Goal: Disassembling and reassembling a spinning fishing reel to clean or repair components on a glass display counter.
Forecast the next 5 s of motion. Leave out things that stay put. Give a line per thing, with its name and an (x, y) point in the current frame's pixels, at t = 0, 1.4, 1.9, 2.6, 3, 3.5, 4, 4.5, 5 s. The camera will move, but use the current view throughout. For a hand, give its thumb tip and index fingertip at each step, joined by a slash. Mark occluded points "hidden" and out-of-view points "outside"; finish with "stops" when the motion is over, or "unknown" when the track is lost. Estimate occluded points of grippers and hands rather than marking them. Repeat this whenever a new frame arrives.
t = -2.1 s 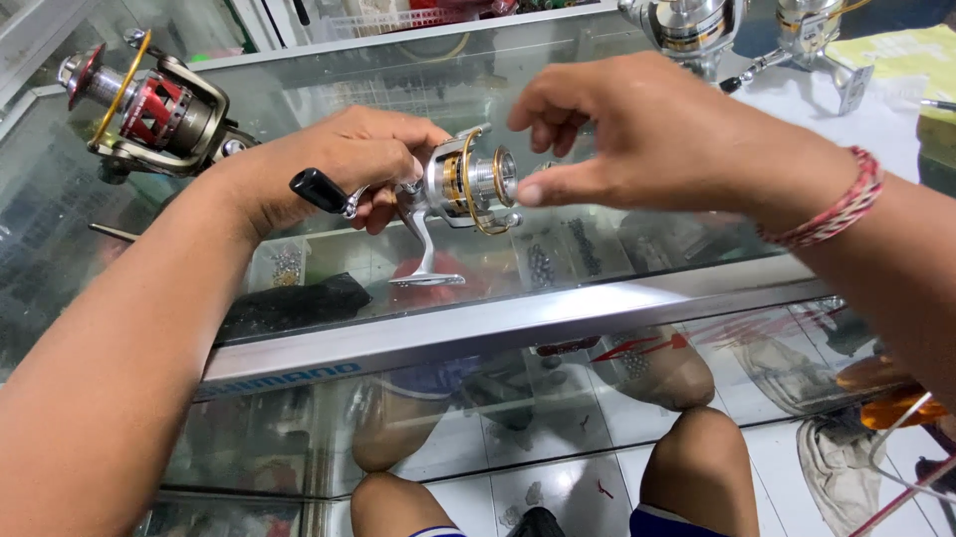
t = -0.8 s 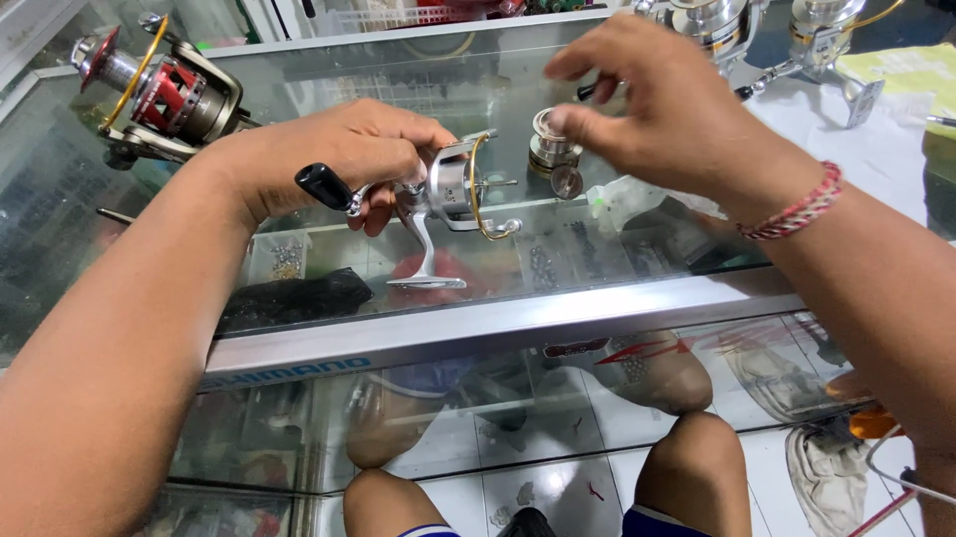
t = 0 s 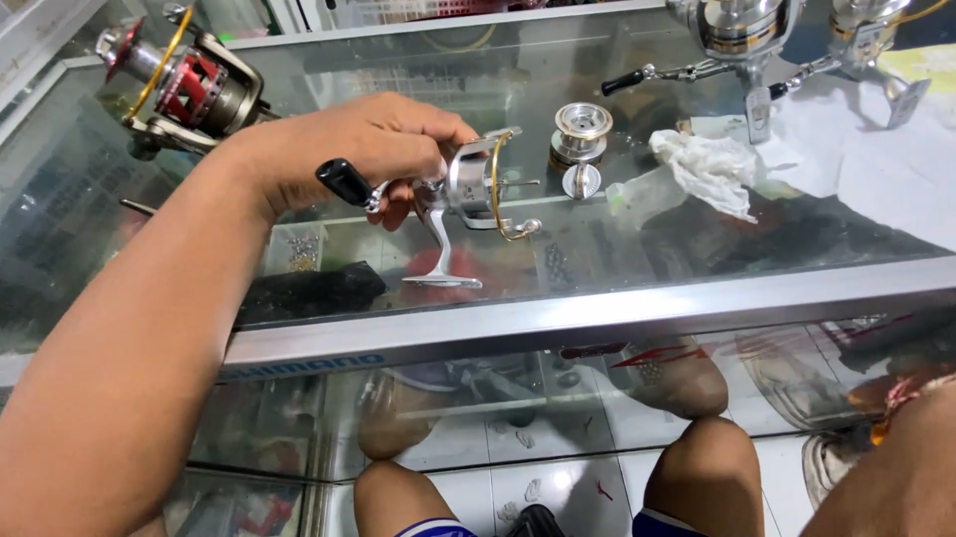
silver spinning reel body with black handle knob: (448, 191) (460, 167) (480, 167) (488, 174) (471, 163) (458, 176) (456, 190) (454, 183) (448, 176)
silver and gold spool: (580, 134) (570, 102) (557, 101) (550, 111) (543, 114) (524, 155) (509, 187) (514, 174) (506, 160)
small round drag knob: (581, 180) (581, 180) (581, 180) (581, 180) (581, 180) (584, 178) (587, 177) (589, 175) (689, 0)
left hand: (431, 175)/(473, 197) (436, 145)/(474, 167) (445, 146)/(487, 164) (457, 152)/(488, 170) (445, 146)/(476, 159) (440, 166)/(471, 178) (443, 172)/(484, 197) (438, 166)/(479, 190) (430, 159)/(475, 177)

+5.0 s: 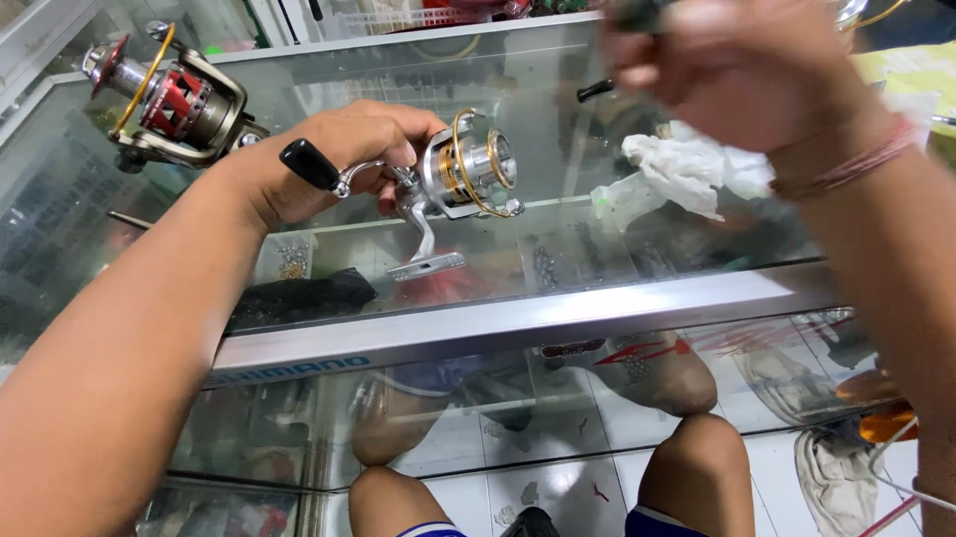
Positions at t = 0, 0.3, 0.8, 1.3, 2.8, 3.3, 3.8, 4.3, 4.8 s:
small round drag knob: (635, 13) (540, 130) (511, 150) (507, 155) (515, 149) (514, 158) (517, 152) (518, 156) (517, 165)
left hand: (404, 166)/(450, 182) (402, 154)/(459, 164) (405, 159)/(453, 175) (405, 160)/(446, 175) (409, 170)/(450, 183) (410, 170)/(444, 182) (408, 176)/(449, 184) stops
right hand: (679, 34)/outside (554, 156)/(522, 114) (520, 176)/(505, 128) (517, 177)/(500, 139) (520, 175)/(509, 131) (526, 169)/(512, 136) (519, 176)/(515, 136) (521, 180)/(513, 139) (520, 179)/(511, 145)

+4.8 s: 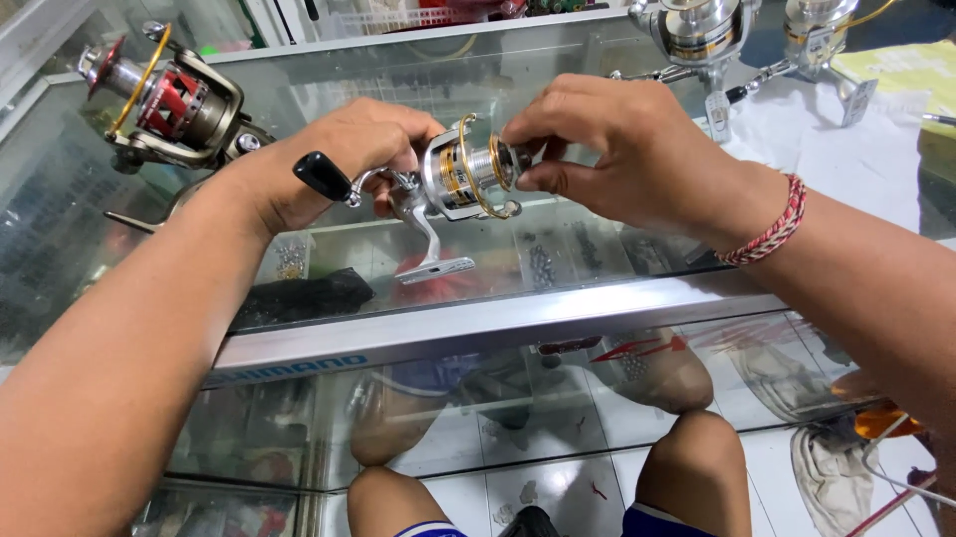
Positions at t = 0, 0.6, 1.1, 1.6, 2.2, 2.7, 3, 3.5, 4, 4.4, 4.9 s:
silver spinning reel body with black handle knob: (421, 185) (428, 182) (428, 184) (430, 185) (428, 187) (426, 185) (426, 186) (434, 182) stops
left hand: (406, 177)/(452, 182) (410, 169)/(435, 182) (411, 168)/(436, 183) (412, 169)/(438, 190) (413, 168)/(441, 187) (411, 168)/(446, 179) (410, 173)/(448, 182) (418, 164)/(449, 190) (441, 170)/(448, 187) (478, 177)/(456, 181) (451, 167)/(448, 184)
right hand: (519, 175)/(510, 140) (516, 163)/(510, 137) (528, 168)/(515, 133) (520, 184)/(521, 144) (515, 167)/(510, 146) (524, 171)/(511, 129) (522, 177)/(517, 138) (528, 181)/(523, 144) stops

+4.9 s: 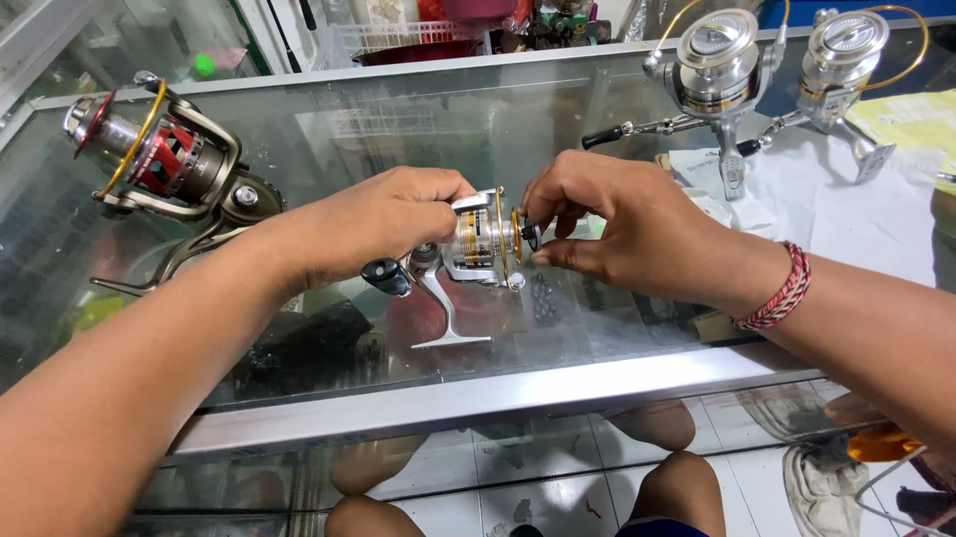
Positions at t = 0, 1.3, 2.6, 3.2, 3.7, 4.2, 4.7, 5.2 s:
left hand: (457, 234)/(453, 250) (462, 242)/(447, 258) (459, 242)/(437, 257) (457, 243)/(436, 254) (456, 238)/(441, 252) (453, 239)/(435, 254) (449, 241)/(433, 255) (452, 241)/(443, 258)

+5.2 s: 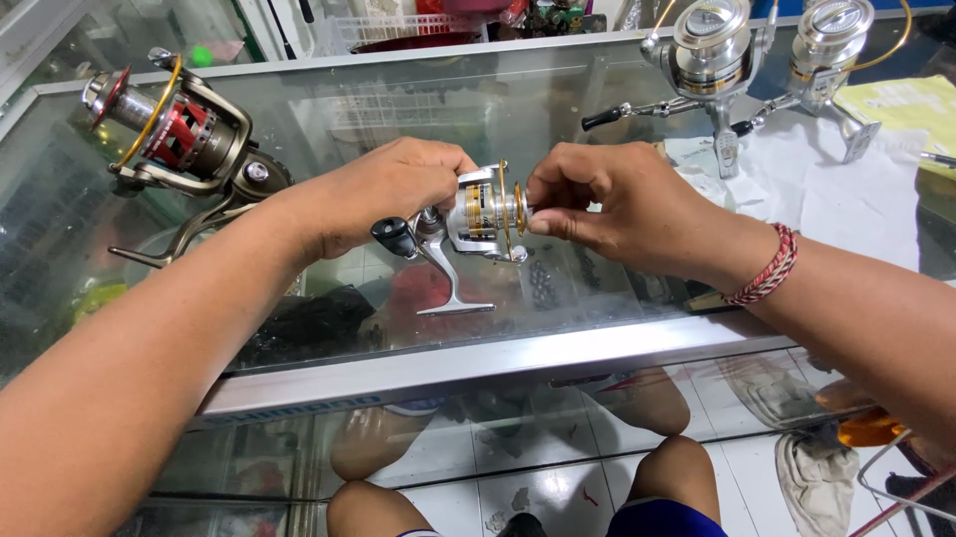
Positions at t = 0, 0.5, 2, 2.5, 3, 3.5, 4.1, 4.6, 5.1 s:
crumpled white tissue: (697, 188) (697, 188) (697, 188) (697, 188) (697, 188) (697, 188) (697, 188) (667, 199) (642, 208)
left hand: (462, 213)/(453, 229) (457, 207)/(456, 225) (447, 194)/(478, 217) (441, 193)/(477, 216) stops
right hand: (534, 218)/(532, 203) (533, 191)/(545, 235) (538, 215)/(566, 247) (546, 211)/(568, 239) (550, 209)/(557, 226) (532, 214)/(564, 234) (508, 217)/(534, 227) (545, 169)/(578, 204) (633, 210)/(616, 194)

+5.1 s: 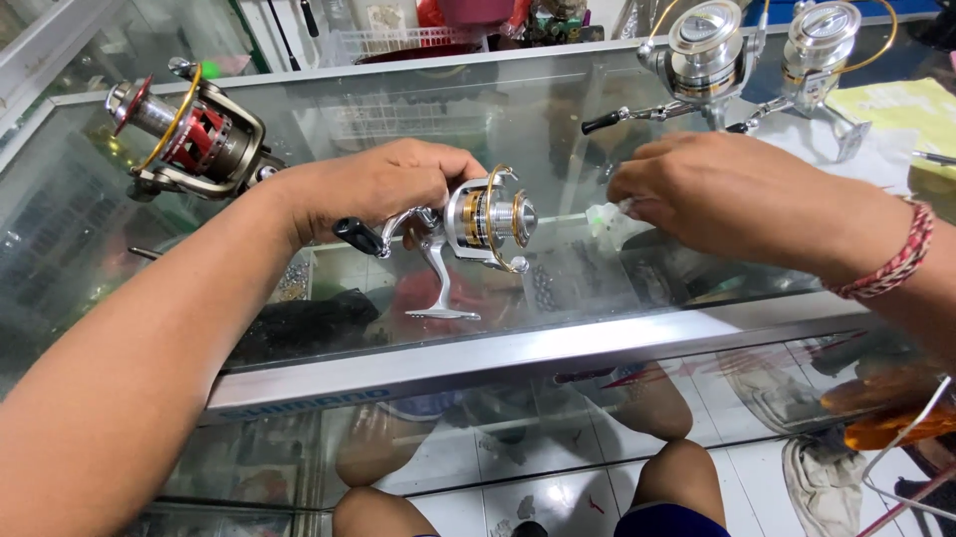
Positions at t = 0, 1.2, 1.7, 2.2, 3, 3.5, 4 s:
silver spinning reel body with black handle knob: (441, 225) (470, 217) (446, 160) (462, 181) (461, 164) (455, 168) (442, 145)
silver and gold spool: (497, 219) (516, 182) (507, 139) (524, 181) (523, 189) (519, 197) (527, 187)
small round drag knob: (527, 218) (546, 170) (545, 146) (555, 190) (555, 199) (548, 212) (552, 199)
crumpled white tissue: (633, 207) (596, 226) stops
left hand: (438, 199)/(476, 221) (482, 184)/(496, 193) (477, 149)/(488, 98) (487, 132)/(496, 121) (476, 109)/(496, 112) (488, 116)/(499, 108) (493, 117)/(498, 104)
right hand: (626, 211)/(609, 196) (531, 210)/(524, 156) (576, 150)/(575, 133) (548, 201)/(572, 199) (541, 201)/(564, 199) (540, 214)/(575, 216) (545, 207)/(560, 237)

